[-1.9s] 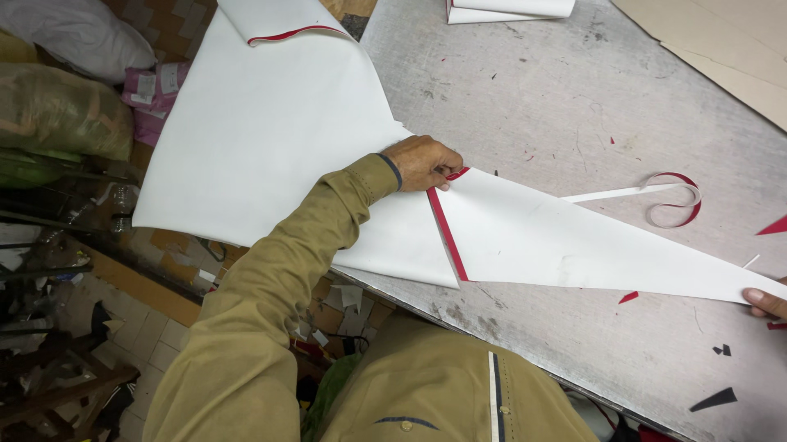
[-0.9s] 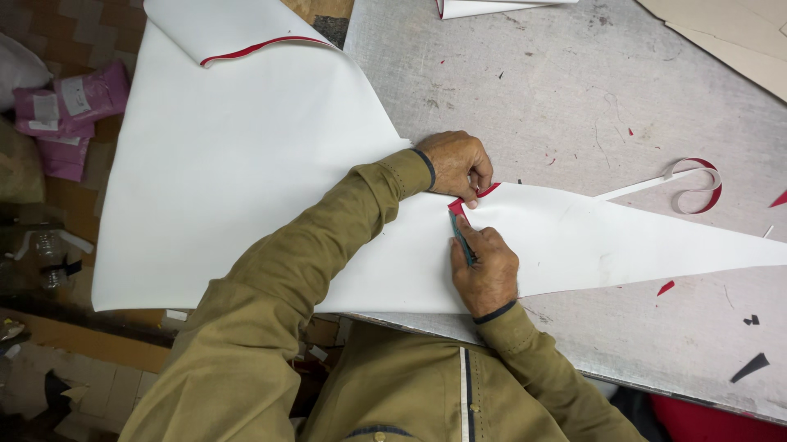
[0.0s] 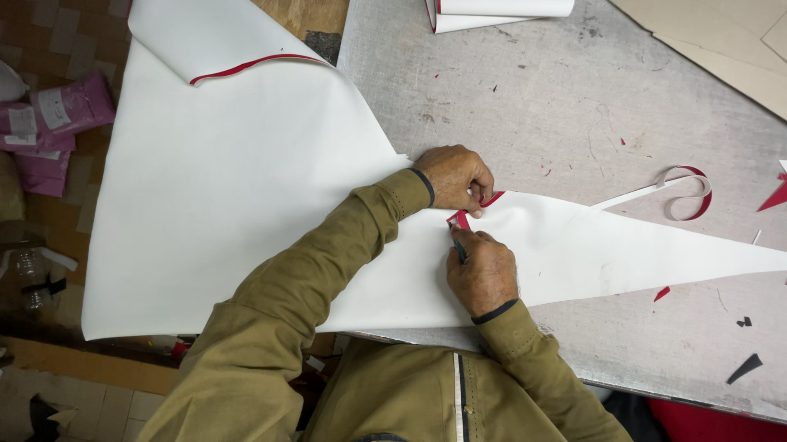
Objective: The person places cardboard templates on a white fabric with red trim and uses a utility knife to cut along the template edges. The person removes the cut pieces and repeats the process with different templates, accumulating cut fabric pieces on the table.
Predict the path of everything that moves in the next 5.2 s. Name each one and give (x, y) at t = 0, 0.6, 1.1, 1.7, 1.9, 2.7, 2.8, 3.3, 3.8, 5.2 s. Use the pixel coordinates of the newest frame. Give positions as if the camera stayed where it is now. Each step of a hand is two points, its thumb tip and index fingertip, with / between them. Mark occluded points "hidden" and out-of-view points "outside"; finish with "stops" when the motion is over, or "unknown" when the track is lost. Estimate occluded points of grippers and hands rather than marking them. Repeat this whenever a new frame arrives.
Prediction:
large white fabric sheet with red trim: (228, 178) (228, 178) (228, 178) (228, 178) (228, 178) (228, 178) (228, 178) (228, 178) (228, 178) (275, 195)
long tapered white fabric piece: (590, 252) (545, 225) (555, 242) (558, 209) (561, 198) (539, 221) (546, 224) (565, 169) outside outside
teal utility knife: (459, 246) (748, 284) (768, 243) (759, 213) (687, 203) (758, 219) (758, 225) (688, 200) (667, 202) (712, 296)
curled white and red fabric strip: (674, 184) (674, 184) (674, 184) (674, 184) (674, 184) (674, 184) (674, 184) (674, 184) (638, 192) hidden
thin thread-like fabric sliver: hidden hidden (572, 198) (600, 197) (597, 206) (667, 197) (679, 209) hidden hidden hidden
left hand: (475, 219)/(480, 206) (454, 167)/(457, 165) (544, 232)/(527, 210) (596, 193)/(592, 159) (590, 190)/(583, 162) (550, 199)/(541, 179) (548, 200)/(540, 180) (594, 146)/(603, 116) (483, 41)/outside (411, 309)/(425, 292)
right hand: (454, 252)/(453, 230) (710, 272)/(737, 262) (716, 233)/(738, 217) (654, 205)/(680, 182) (611, 198)/(614, 189) (684, 194)/(684, 200) (710, 203)/(712, 211) (658, 201)/(669, 198) (631, 208)/(647, 203) (430, 230)/(427, 236)

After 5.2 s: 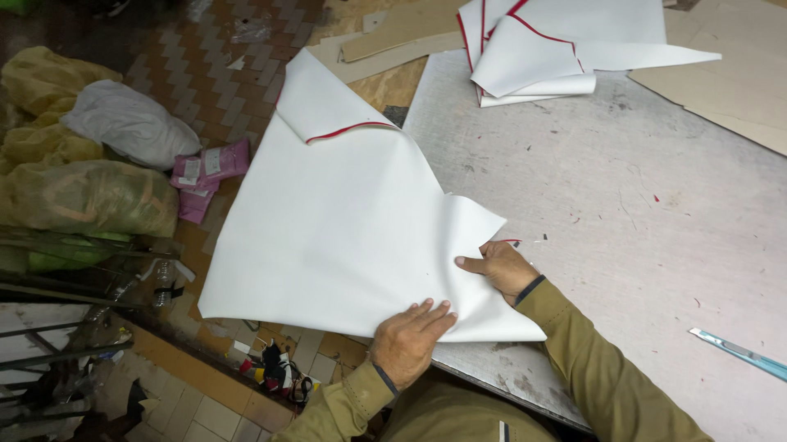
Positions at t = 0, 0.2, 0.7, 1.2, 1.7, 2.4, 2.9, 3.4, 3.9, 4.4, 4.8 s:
large white fabric sheet with red trim: (344, 221) (346, 237) (433, 253) (479, 235) (494, 219) (445, 220) (472, 214) stops
teal utility knife: (744, 354) (744, 354) (744, 354) (744, 354) (744, 354) (744, 354) outside outside stops
left hand: (437, 327)/(451, 314) (474, 352)/(485, 330) (404, 212)/(373, 170) (462, 188)/(491, 139) (506, 139)/(498, 128) (647, 342)/(630, 267) (653, 368)/(636, 274) (650, 367)/(632, 274) (641, 364)/(615, 278) (649, 366)/(616, 280) (635, 364)/(611, 279)
right hand: (462, 260)/(462, 269) (495, 273)/(491, 272) (644, 318)/(638, 310) (688, 388)/(673, 353) (711, 348)/(706, 314) (706, 332)/(714, 305) outside outside outside outside outside

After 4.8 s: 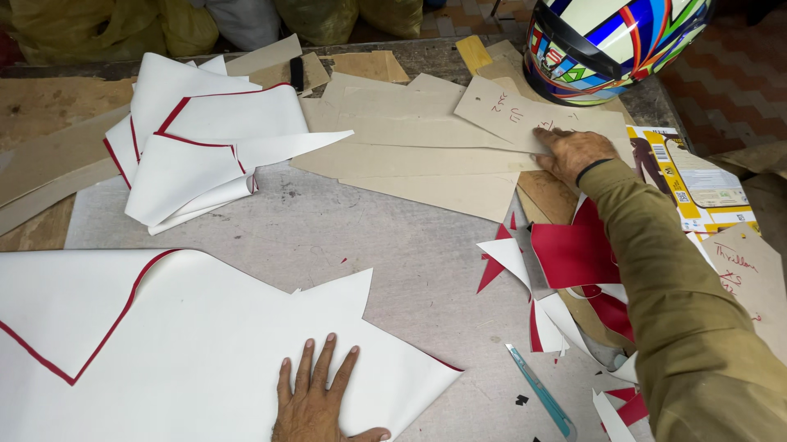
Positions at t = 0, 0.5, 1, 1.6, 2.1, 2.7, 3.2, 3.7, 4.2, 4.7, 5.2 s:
small trapezoid cardboard template: hidden hidden hidden hidden hidden hidden hidden (417, 154) (418, 148) (402, 259) (351, 388)
short cardboard template with red writing: (523, 119) (489, 100) (496, 100) (482, 68) (484, 74) (484, 63) (492, 134) (483, 96) (467, 112) (452, 127) (472, 179)
long narrow cardboard template: (412, 104) (399, 92) (406, 102) (401, 73) (409, 76) (426, 63) (385, 120) (395, 90) (392, 80) (382, 120) hidden
long wide cardboard template: (406, 153) (406, 153) (406, 153) (406, 153) (406, 153) (404, 97) (381, 149) (377, 101) (389, 103) (369, 149) (391, 189)
large angular cardboard template: (443, 194) (443, 194) (443, 194) (443, 194) (443, 194) (443, 194) (422, 187) (404, 119) (414, 119) (436, 172) (459, 201)
left hand: (385, 431)/(353, 348) (383, 430)/(352, 352) (384, 420)/(357, 340) (377, 421)/(354, 354) (379, 414)/(358, 343) (386, 425)/(354, 351) (385, 425)/(353, 352) (383, 339)/(357, 291) (391, 165)/(413, 132) (332, 284)/(360, 255) outside/(324, 413)
right hand: (529, 159)/(529, 124) (551, 134)/(500, 109) (508, 142)/(482, 121) (505, 112)/(491, 87) (519, 132)/(478, 112) (531, 111)/(505, 91) (474, 213)/(478, 164) (524, 135)/(491, 115) (531, 125)/(500, 107) (504, 183)/(486, 163) (412, 412)/(394, 379)

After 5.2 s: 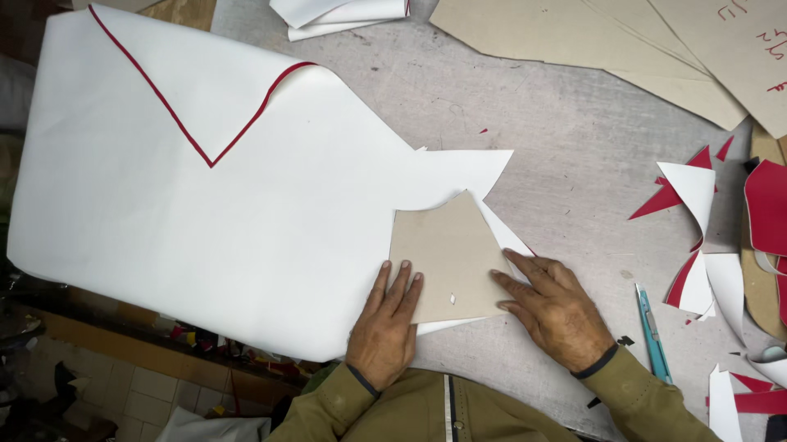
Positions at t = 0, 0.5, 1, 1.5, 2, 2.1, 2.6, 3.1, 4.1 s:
small trapezoid cardboard template: (445, 264) (453, 260) (463, 258) (466, 259) (471, 262) (471, 261) (470, 261) (472, 261) (481, 260)
left hand: (410, 315)/(414, 275) (440, 335)/(436, 303) (450, 342)/(441, 282) (440, 341)/(447, 224) (437, 344)/(444, 225) (438, 342)/(443, 225) (440, 339)/(443, 224) (444, 334)/(448, 224) (433, 325)/(490, 245)
right hand: (503, 308)/(496, 272) (510, 308)/(511, 282) (520, 304)/(525, 287) (523, 299)/(524, 286) (522, 300)/(526, 287) (521, 300)/(525, 287) (521, 300)/(523, 283) (526, 297)/(525, 282) (623, 324)/(640, 302)

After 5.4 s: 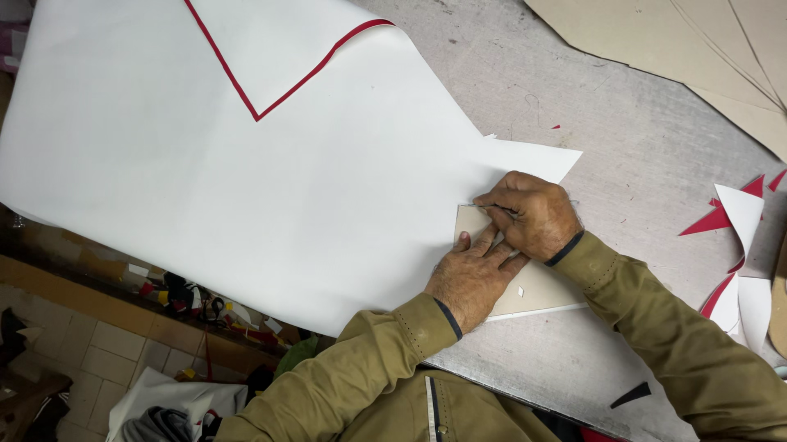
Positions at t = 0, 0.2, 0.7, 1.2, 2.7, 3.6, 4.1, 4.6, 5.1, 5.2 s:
teal utility knife: (510, 211) (509, 208) (545, 184) (577, 135) (655, 368) (463, 253) (459, 244) (448, 368) (510, 343) (514, 339)
small trapezoid cardboard template: (523, 280) (522, 277) (529, 269) (532, 253) (541, 261) (536, 269) (537, 272) (521, 270) (531, 268) (532, 266)
left hand: (490, 283)/(525, 254) (490, 285)/(524, 253) (489, 288)/(525, 252) (473, 282)/(532, 244) (470, 319)/(534, 235) (509, 230)/(551, 237) (566, 251)/(545, 225) (518, 252)/(533, 236) (459, 306)/(542, 248) (459, 305)/(542, 247)
right hand: (489, 212)/(481, 203) (484, 211)/(479, 201) (498, 210)/(494, 201) (544, 178)/(528, 174) (621, 356)/(612, 333) (461, 249)/(472, 227) (460, 234)/(466, 233) (448, 360)/(456, 332) (489, 332)/(477, 323) (482, 329)/(468, 320)

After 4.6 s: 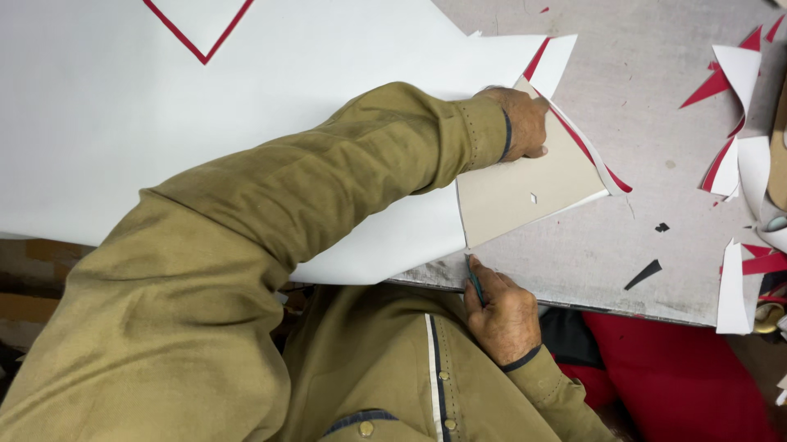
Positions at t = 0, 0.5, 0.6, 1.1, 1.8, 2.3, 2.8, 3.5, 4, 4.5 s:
teal utility knife: (476, 285) (522, 231) (523, 227) (547, 217) (711, 239) (561, 139) (581, 143) (571, 159) (540, 98) (518, 101)
small trapezoid cardboard template: (526, 178) (542, 169) (542, 166) (543, 165) (546, 171) (557, 254) stops
trapezoid white fabric piece: hidden hidden hidden hidden hidden (514, 141) (513, 153) (518, 179) stops
left hand: (517, 162)/(529, 144) (469, 228)/(543, 152) (468, 227)/(542, 151) (464, 222)/(542, 151) (462, 229)/(542, 151) (506, 223)/(516, 157) (478, 209)/(461, 101) (491, 177)/(453, 89) (489, 162)/(432, 63) (488, 164)/(431, 65)
right hand: (468, 282)/(471, 254) (503, 246)/(491, 240) (496, 245)/(481, 239) (530, 235)/(506, 225) (651, 244)/(638, 244) (530, 164)/(566, 125) (540, 159)/(551, 146) (537, 180)/(542, 166) (520, 112)/(487, 92) (485, 123)/(471, 116)

